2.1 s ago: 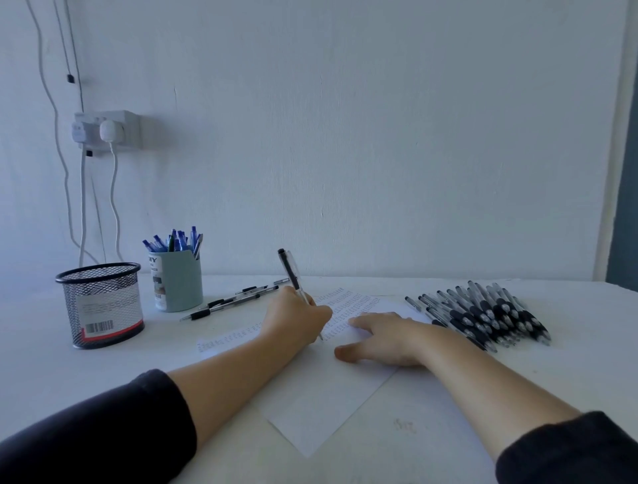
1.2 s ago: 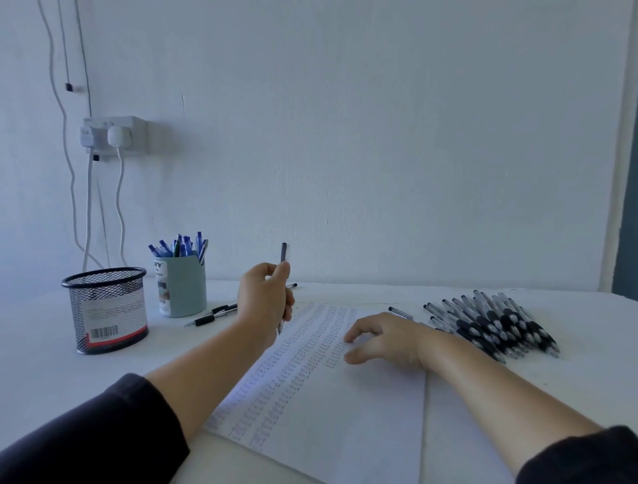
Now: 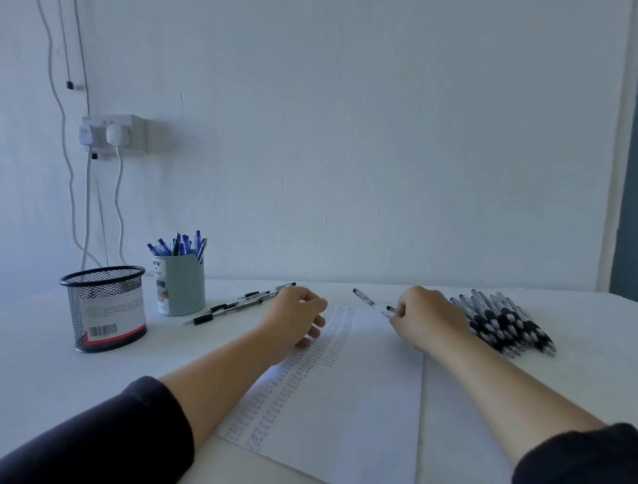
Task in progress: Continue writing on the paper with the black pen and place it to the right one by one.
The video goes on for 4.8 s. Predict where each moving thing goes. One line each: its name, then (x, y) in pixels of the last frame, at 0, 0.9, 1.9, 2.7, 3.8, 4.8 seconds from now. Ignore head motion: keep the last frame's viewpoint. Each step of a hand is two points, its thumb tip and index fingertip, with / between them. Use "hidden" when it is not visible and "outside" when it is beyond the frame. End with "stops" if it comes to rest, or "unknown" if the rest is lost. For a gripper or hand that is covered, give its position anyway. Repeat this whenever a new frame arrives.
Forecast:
white sheet of paper with writing: (334, 389) (311, 386) (313, 372) stops
black grip pen: (389, 312) (421, 321) stops
black grip pen: (231, 309) (252, 302) (258, 287) (264, 295) (298, 294) (299, 296)
left hand: (322, 301)/(324, 311) (233, 296)/(244, 290) (250, 290)/(260, 283) (314, 298)/(281, 298) (310, 319)/(308, 318) (307, 321)/(305, 322)
right hand: (400, 313)/(399, 316) (336, 364)/(332, 336) (345, 350)/(353, 328) (341, 353)/(352, 325) (343, 344)/(348, 321) (343, 344)/(349, 323)

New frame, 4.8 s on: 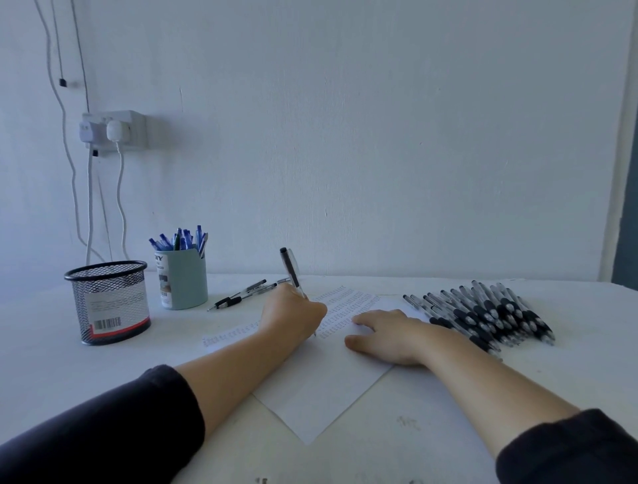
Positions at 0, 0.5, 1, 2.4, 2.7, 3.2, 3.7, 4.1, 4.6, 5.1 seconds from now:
white sheet of paper with writing: (315, 361) (315, 361) (315, 361) (324, 364) (329, 374) stops
black grip pen: (298, 287) (300, 288) (302, 287) (273, 277) (278, 284) (284, 281) (310, 293) (355, 301) (417, 308) (413, 306)
left hand: (308, 313)/(305, 314) (309, 313)/(310, 318) (310, 314)/(311, 316) (277, 256)/(281, 266) (272, 266)/(290, 272) (284, 266)/(296, 280) (305, 274)/(294, 270) (327, 287)/(318, 284) (328, 315)/(326, 317) (289, 296)/(291, 284)
right hand: (343, 335)/(349, 315) (344, 337)/(350, 313) (342, 337)/(350, 313) (347, 345)/(345, 319) (353, 349)/(344, 331) (363, 326)/(363, 322) (346, 292)/(348, 286) (377, 304)/(378, 307) (429, 314)/(419, 310) (355, 326)/(353, 316)

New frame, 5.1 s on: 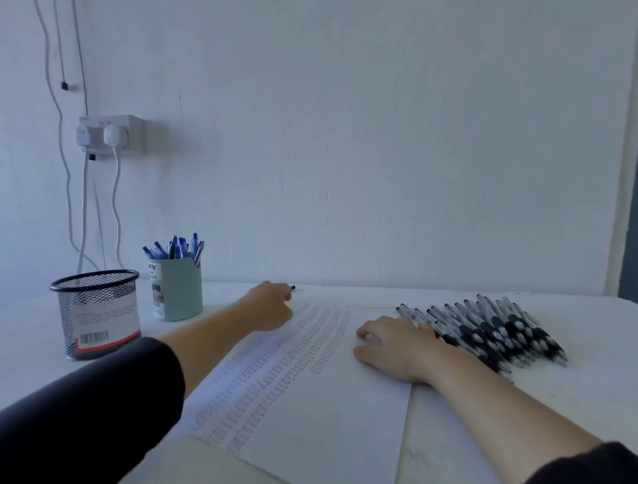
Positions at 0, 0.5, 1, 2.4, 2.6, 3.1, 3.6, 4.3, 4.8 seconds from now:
white sheet of paper with writing: (314, 391) (314, 391) (314, 391) (319, 383) (320, 381) stops
black grip pen: (267, 297) (275, 294) (267, 313) (277, 302) (281, 300) (294, 299) (295, 303) stops
left hand: (287, 308)/(289, 296) (262, 295)/(282, 295) (248, 314)/(266, 308) (324, 316)/(283, 317) (330, 314)/(288, 312) (311, 287)/(318, 319) (307, 328)/(311, 334) stops
right hand: (356, 342)/(354, 331) (356, 340)/(358, 336) (355, 338)/(357, 335) (358, 340)/(380, 337) (358, 339)/(381, 335) (340, 353)/(374, 325) stops

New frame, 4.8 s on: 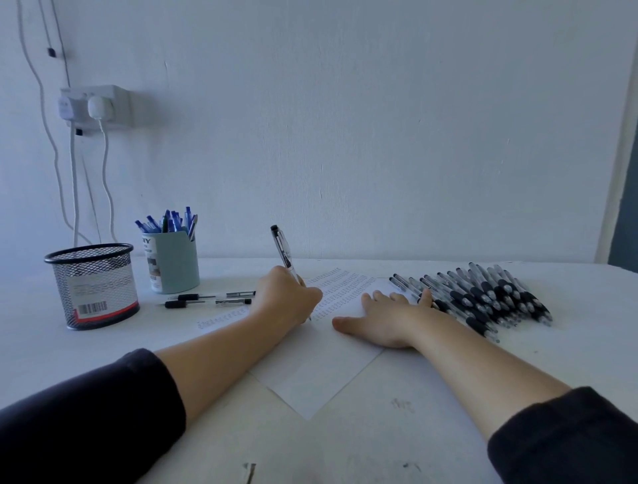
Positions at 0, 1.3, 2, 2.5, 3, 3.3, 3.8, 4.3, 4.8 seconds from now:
black grip pen: (291, 271) (296, 272) (267, 252) (286, 249) (281, 260) (310, 259) (412, 274) (410, 285) hidden
left hand: (302, 297)/(305, 303) (309, 296)/(310, 303) (274, 254)/(281, 255) (292, 239)/(301, 262) (275, 232)/(300, 256) (307, 242)/(326, 249) (318, 290)/(320, 301) (296, 279)/(306, 285) (226, 287)/(237, 295)
right hand: (334, 317)/(364, 291) (334, 317)/(364, 292) (335, 317)/(363, 290) (334, 318)/(363, 291) (337, 304)/(358, 286) (322, 279)/(329, 274) (430, 278)/(429, 277) (384, 288)/(395, 282) (333, 321)/(338, 295)

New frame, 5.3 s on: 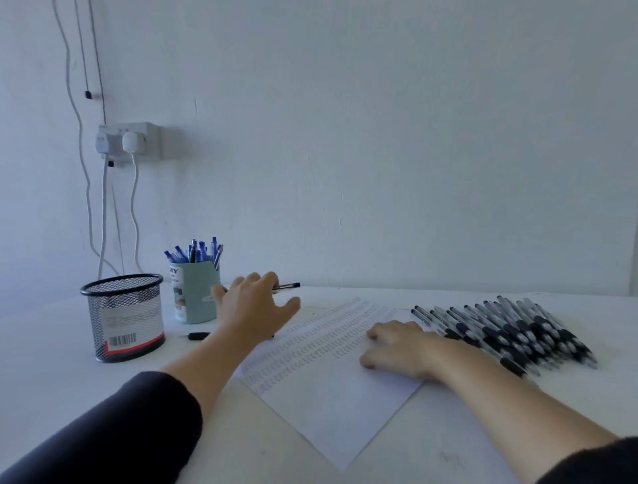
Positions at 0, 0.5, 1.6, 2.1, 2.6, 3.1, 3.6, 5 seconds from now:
black grip pen: (254, 291) (260, 299) (303, 304) (309, 306) (308, 306) (308, 306) (311, 305) (284, 282)
left hand: (294, 292)/(273, 293) (306, 303)/(276, 307) (324, 325)/(322, 329) (323, 330)/(325, 333) (322, 329)/(324, 334) (323, 330)/(326, 336) (325, 331)/(328, 338) (293, 273)/(298, 276)
right hand: (361, 357)/(364, 336) (360, 358)/(364, 336) (347, 360)/(369, 326) (347, 361)/(369, 326) (347, 360)/(369, 325) (347, 361)/(369, 326) (347, 360)/(369, 325) (358, 348)/(369, 337)

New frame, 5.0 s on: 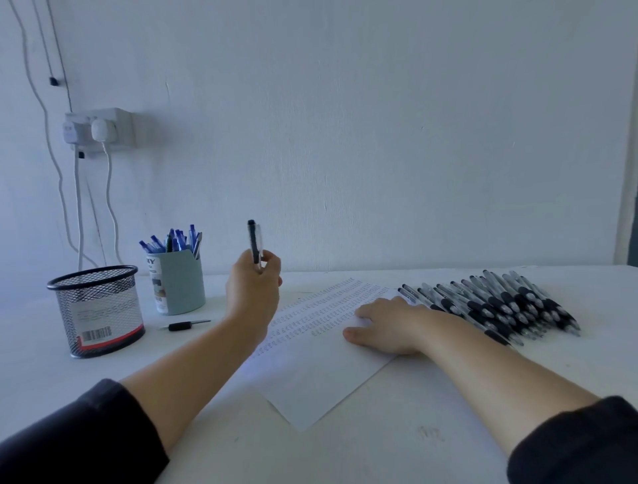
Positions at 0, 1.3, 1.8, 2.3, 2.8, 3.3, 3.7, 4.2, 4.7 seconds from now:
black grip pen: (259, 265) (323, 281) (452, 286) hidden hidden hidden hidden hidden hidden
black grip pen: (202, 322) (202, 322) (216, 320) (224, 307) (269, 290) (280, 296) (276, 280) (284, 287) (285, 287)
left hand: (272, 256)/(278, 259) (312, 269)/(297, 260) (218, 315)/(229, 313) (217, 302)/(229, 301) (322, 311)/(280, 311) (291, 295)/(297, 280) (302, 274)/(297, 294) (303, 309)/(302, 313) (301, 310)/(303, 315)
right hand: (342, 329)/(355, 318) (338, 286)/(335, 283) (472, 298)/(471, 294) (382, 289)/(389, 268) (325, 358)/(333, 315) stops

